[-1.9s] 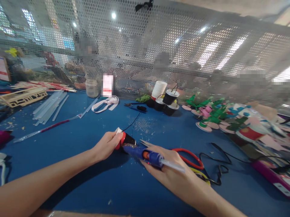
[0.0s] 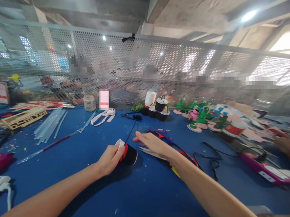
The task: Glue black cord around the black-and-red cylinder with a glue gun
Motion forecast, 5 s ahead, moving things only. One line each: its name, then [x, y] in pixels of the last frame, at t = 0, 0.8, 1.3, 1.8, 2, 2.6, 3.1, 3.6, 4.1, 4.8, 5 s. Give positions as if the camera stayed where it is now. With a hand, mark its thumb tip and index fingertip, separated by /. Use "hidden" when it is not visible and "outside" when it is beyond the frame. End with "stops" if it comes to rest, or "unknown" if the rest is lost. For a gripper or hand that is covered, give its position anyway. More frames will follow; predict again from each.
black-and-red cylinder with white rim: [127, 153] [131, 156] [133, 160] [135, 160] [136, 160] [134, 162] [136, 153] [131, 159] [135, 165] [129, 154] [129, 153]
blue hot glue gun: [160, 133] [160, 133] [160, 133] [160, 133] [160, 133] [160, 133] [160, 133] [160, 133] [160, 133] [161, 128] [162, 126]
black cord: [133, 128] [138, 130] [139, 132] [138, 131] [138, 131] [137, 131] [139, 129] [136, 131] [134, 132] stops
left hand: [125, 146]/[119, 159] [128, 147]/[123, 159] [130, 148]/[123, 161] [130, 152]/[122, 165] [130, 153]/[121, 166] [129, 157]/[121, 167] [131, 157]/[133, 158] [133, 151]/[133, 156] [136, 154]/[129, 165] [129, 144]/[127, 154] [128, 143]/[127, 153]
right hand: [137, 132]/[134, 142] [134, 141]/[135, 143] [136, 140]/[138, 144] [134, 143]/[138, 147] [133, 143]/[137, 148] [131, 144]/[137, 150] [136, 137]/[140, 144] [132, 147]/[133, 150] [132, 143]/[130, 145] [165, 134]/[163, 129] [159, 135]/[160, 136]

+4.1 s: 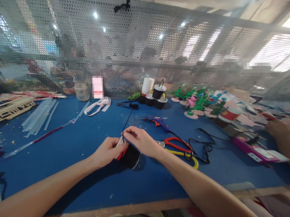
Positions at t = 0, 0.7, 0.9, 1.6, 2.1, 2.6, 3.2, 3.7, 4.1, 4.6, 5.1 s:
black-and-red cylinder with white rim: [128, 154] [122, 143] [122, 143] [121, 143] [119, 142] [120, 141] [120, 140] [121, 143] [121, 143] [122, 143] [121, 140]
blue hot glue gun: [158, 122] [156, 116] [157, 114] [143, 140] [140, 145] [140, 150] [140, 148] [145, 138] [145, 136] [146, 136] [140, 153]
left hand: [129, 143]/[122, 154] [122, 134]/[121, 144] [121, 133]/[120, 142] [118, 131]/[119, 141] [118, 130]/[118, 141] [118, 130]/[119, 141] [118, 130]/[118, 141] [118, 131]/[119, 141] [118, 132]/[118, 143] [118, 133]/[119, 143] [118, 131]/[119, 141]
right hand: [126, 133]/[123, 135] [160, 122]/[158, 116] [153, 123]/[155, 124] [144, 147]/[146, 150] [144, 149]/[143, 152] [145, 154]/[141, 153] [145, 154]/[140, 152] [145, 145]/[149, 151] [144, 144]/[149, 151] [145, 144]/[149, 151] [145, 157]/[141, 156]

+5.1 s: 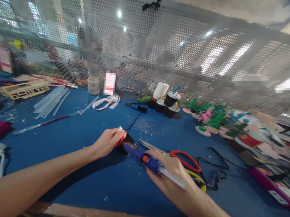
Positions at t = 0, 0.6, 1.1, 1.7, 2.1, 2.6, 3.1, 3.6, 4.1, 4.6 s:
black-and-red cylinder with white rim: [125, 140] [125, 139] [125, 143] [127, 145] [128, 146] [128, 154] [131, 154] [130, 153] [131, 155] [132, 143]
blue hot glue gun: [146, 159] [145, 160] [172, 119] [167, 131] stops
black cord: [135, 121] [134, 121] [134, 121] [135, 121] [143, 122] [145, 122] [143, 124] [141, 123] [138, 122] [141, 121]
left hand: [124, 130]/[122, 141] [124, 130]/[122, 141] [125, 131]/[122, 142] [126, 137]/[121, 147] [127, 134]/[126, 145] [131, 138]/[126, 149] [130, 140]/[123, 152] [129, 141]/[122, 153] [129, 144]/[122, 156] [129, 141]/[131, 145]
right hand: [149, 164]/[144, 161] [148, 165]/[145, 164] [167, 125]/[170, 131] [137, 126]/[132, 136] [138, 126]/[137, 132] [142, 125]/[141, 132] [138, 127]/[137, 135] [136, 128]/[135, 138] [130, 133]/[135, 142] [135, 143]/[130, 135]

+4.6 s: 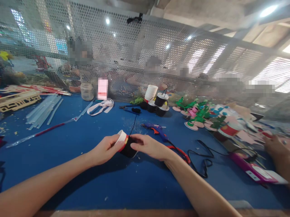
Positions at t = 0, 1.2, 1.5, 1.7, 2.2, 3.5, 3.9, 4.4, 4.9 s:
black-and-red cylinder with white rim: [128, 145] [126, 145] [125, 143] [125, 143] [123, 141] [124, 140] [123, 141] [123, 143] [123, 140]
blue hot glue gun: [157, 129] [157, 127] [157, 125] [159, 120] [149, 142] [142, 153] [145, 150] [147, 145] [141, 154]
black cord: [134, 124] [129, 121] stops
left hand: [125, 143]/[127, 146] [126, 133]/[124, 146] [124, 133]/[122, 147] [123, 133]/[123, 146] [122, 129]/[118, 143] [121, 128]/[117, 142] [121, 129]/[117, 144] [122, 132]/[116, 145] [120, 129]/[116, 144]
right hand: [130, 144]/[125, 138] [161, 131]/[159, 130] [159, 131]/[160, 126] [156, 130]/[157, 129] [145, 150]/[145, 153] [144, 158]/[141, 157] [143, 153]/[145, 157] [144, 150]/[146, 155] [143, 158]/[140, 159]

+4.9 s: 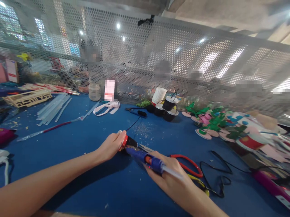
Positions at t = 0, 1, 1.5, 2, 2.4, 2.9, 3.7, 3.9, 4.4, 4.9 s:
black-and-red cylinder with white rim: [128, 143] [127, 145] [129, 146] [129, 146] [129, 146] [129, 147] [131, 152] [130, 153] [130, 156] [132, 156]
blue hot glue gun: [147, 160] [154, 152] [157, 145] [157, 145] [169, 135] [163, 128] [172, 137] stops
black cord: [135, 123] [134, 123] [134, 124] [135, 124] [134, 124] [134, 123] [140, 127] [142, 128] [141, 131] [141, 128]
left hand: [125, 131]/[121, 146] [127, 132]/[122, 148] [127, 135]/[124, 151] [127, 135]/[122, 150] [127, 132]/[127, 149] [127, 135]/[120, 148] [131, 136]/[126, 150] [132, 138]/[128, 149] [132, 138]/[127, 150] [133, 139]/[127, 152]
right hand: [149, 164]/[146, 165] [152, 156]/[149, 160] [150, 150]/[155, 160] [149, 151]/[154, 161] [159, 143]/[161, 145] [163, 129]/[165, 134] [137, 125]/[137, 131] [140, 125]/[139, 131] stops

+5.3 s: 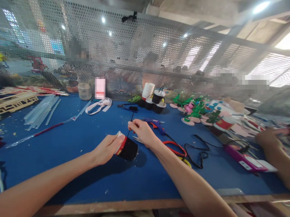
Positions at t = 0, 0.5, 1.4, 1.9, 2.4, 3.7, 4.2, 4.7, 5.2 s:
black-and-red cylinder with white rim: [127, 147] [127, 146] [121, 138] [124, 142] [129, 147] [121, 140] stops
blue hot glue gun: [157, 125] [157, 125] [157, 125] [157, 125] [157, 125] [151, 134] [143, 142] [143, 146] [142, 149]
left hand: [125, 135]/[118, 148] [123, 136]/[115, 149] [119, 125]/[122, 135] [122, 130]/[124, 138] [129, 138]/[123, 151] [121, 131]/[115, 143] [122, 130]/[117, 141] [121, 130]/[119, 142] [121, 129]/[119, 142]
right hand: [128, 122]/[129, 129] [126, 125]/[128, 133] [121, 147]/[120, 132] [123, 153]/[126, 134] [132, 134]/[123, 135] [144, 141]/[145, 144] [140, 148]/[147, 154] [141, 150]/[146, 156] [140, 152]/[144, 156]

